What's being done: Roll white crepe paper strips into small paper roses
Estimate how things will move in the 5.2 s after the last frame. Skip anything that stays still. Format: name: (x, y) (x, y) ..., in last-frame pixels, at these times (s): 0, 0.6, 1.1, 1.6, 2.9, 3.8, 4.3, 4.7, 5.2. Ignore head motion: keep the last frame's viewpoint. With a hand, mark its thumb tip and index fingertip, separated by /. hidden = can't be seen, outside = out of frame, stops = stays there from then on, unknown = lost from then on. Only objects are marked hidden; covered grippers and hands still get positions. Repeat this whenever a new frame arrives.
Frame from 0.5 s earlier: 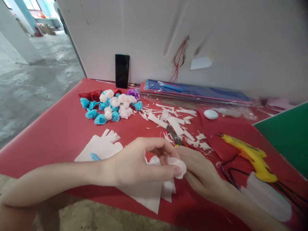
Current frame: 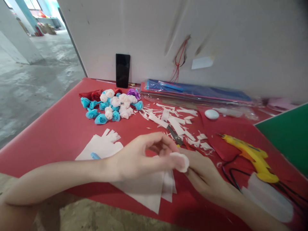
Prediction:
white crepe paper rose: (180, 162) (211, 151) (199, 156) (194, 161) (183, 161) (203, 179) (185, 161) stops
left hand: (179, 155)/(175, 156) (172, 164)/(174, 170) (159, 152)/(196, 146) (165, 155)/(194, 151) (169, 162)/(179, 164) (180, 164)/(185, 163) (180, 170)/(186, 173) (178, 172)/(190, 172) (177, 173)/(191, 172)
right hand: (180, 157)/(176, 172) (190, 156)/(185, 171) (178, 157)/(178, 174) (178, 159)/(182, 177) (179, 165)/(178, 179) (189, 167)/(180, 176) (176, 166)/(171, 183) (183, 171)/(175, 194) (173, 175)/(172, 184)

